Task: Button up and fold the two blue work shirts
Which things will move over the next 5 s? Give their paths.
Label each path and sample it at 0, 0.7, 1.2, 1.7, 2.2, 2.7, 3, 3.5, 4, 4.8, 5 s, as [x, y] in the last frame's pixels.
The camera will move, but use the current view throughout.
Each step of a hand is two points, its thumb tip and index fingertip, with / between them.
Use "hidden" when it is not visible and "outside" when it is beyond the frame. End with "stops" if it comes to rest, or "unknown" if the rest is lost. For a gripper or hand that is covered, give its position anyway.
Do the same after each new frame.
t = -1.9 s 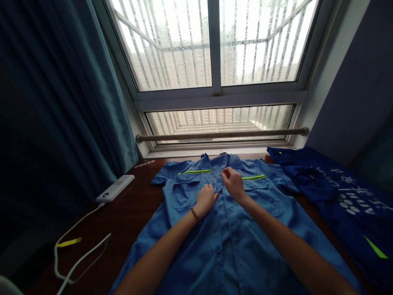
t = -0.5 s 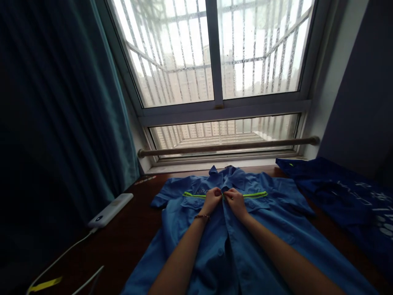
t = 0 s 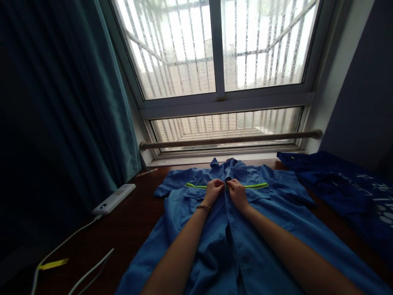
light blue work shirt with neon stripe: [228, 225] [232, 234] [231, 230] [231, 233] [230, 233] [231, 234] [231, 235] [230, 235] [231, 234] [232, 228] [233, 230]
left hand: [226, 185]/[225, 185] [228, 187]/[226, 186] [227, 185]/[223, 186] [224, 182]/[221, 182] [224, 182]/[220, 180] [225, 185]/[220, 180] [226, 186]/[220, 179] [228, 190]/[226, 181] [229, 189]/[228, 181] [223, 182]/[223, 176] [226, 190]/[226, 181]
right hand: [229, 184]/[224, 184] [230, 183]/[228, 184] [227, 186]/[228, 187] [226, 187]/[226, 184] [227, 187]/[226, 184] [227, 187]/[228, 184] [227, 187]/[228, 184] [229, 184]/[230, 186] [230, 182]/[231, 188] [229, 204]/[232, 203] [229, 204]/[232, 203]

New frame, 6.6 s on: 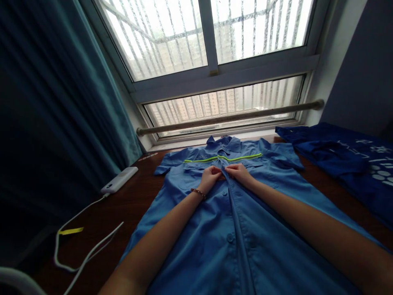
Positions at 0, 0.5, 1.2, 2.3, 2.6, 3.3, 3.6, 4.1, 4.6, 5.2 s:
left hand: [225, 173]/[221, 172] [224, 172]/[222, 171] [225, 172]/[220, 169] [225, 174]/[220, 169] [225, 175]/[222, 169] [230, 179]/[229, 175] [230, 185]/[228, 184] [232, 183]/[228, 183] [230, 180]/[226, 181] [229, 183]/[225, 178]
right hand: [225, 169]/[224, 174] [226, 169]/[224, 168] [225, 174]/[225, 172] [225, 169]/[228, 175] [223, 175]/[224, 177] [233, 188]/[238, 184] [234, 189]/[238, 187] [231, 179]/[232, 184] [230, 182]/[230, 181] [229, 186]/[231, 184]

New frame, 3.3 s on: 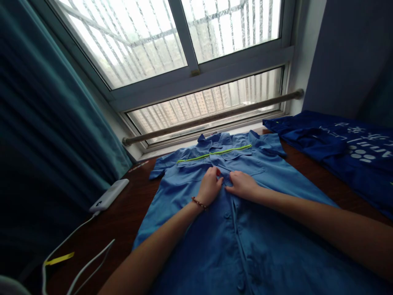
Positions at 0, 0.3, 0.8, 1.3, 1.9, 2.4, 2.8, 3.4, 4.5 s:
left hand: [222, 179]/[221, 175] [223, 184]/[222, 183] [225, 183]/[221, 183] [222, 179]/[218, 181] [222, 183]/[217, 178] [224, 183]/[218, 178] [226, 186]/[220, 178] [223, 179]/[220, 171] [223, 190]/[221, 194]
right hand: [227, 187]/[231, 183] [227, 187]/[231, 185] [223, 178]/[225, 183] [223, 182]/[222, 181] [223, 186]/[224, 183] [222, 184]/[225, 183] [222, 179]/[227, 184] [219, 188]/[221, 187] [226, 185]/[226, 193]

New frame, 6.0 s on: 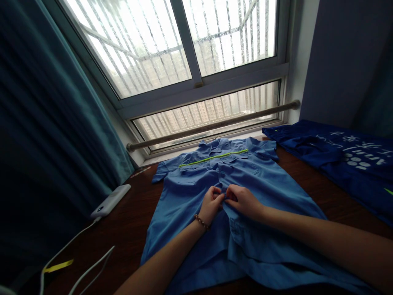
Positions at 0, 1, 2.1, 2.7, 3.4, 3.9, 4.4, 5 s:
light blue work shirt with neon stripe: [227, 195] [225, 195] [225, 195] [225, 195] [225, 186] [224, 182] stops
left hand: [227, 194]/[221, 193] [225, 195]/[218, 191] [230, 199]/[220, 191] [231, 202]/[223, 193] [222, 187]/[219, 179] [226, 202]/[225, 197] [225, 212]/[233, 206] [218, 200]/[216, 195]
right hand: [228, 200]/[228, 199] [228, 200]/[227, 197] [226, 192]/[230, 198] [227, 192]/[231, 199] [224, 219]/[223, 210] [239, 201]/[237, 198] [232, 178]/[235, 188] [231, 214]/[227, 213]

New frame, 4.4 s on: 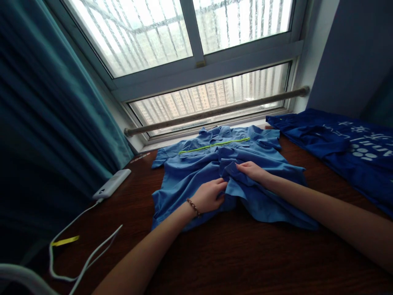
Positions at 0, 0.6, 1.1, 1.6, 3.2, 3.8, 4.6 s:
left hand: [225, 197]/[233, 192] [219, 185]/[217, 181] [232, 200]/[234, 197] [230, 190]/[226, 188] unknown
right hand: [233, 165]/[235, 175] [231, 200]/[227, 198] [231, 172]/[230, 177] [226, 185]/[228, 183] [224, 197]/[229, 192] [222, 193]/[230, 191] [224, 179]/[232, 189]

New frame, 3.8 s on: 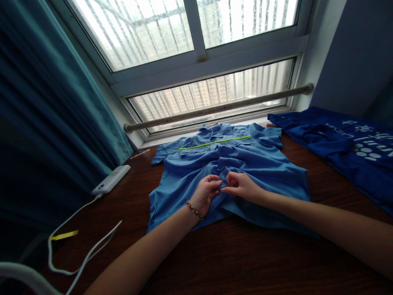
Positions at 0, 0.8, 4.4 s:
light blue work shirt with neon stripe: [223, 168] [224, 169] [227, 194]
left hand: [223, 184]/[218, 179] [226, 190]/[222, 179] [156, 161]/[157, 161]
right hand: [221, 190]/[230, 189] [223, 177]/[231, 187] [276, 117]/[273, 115]

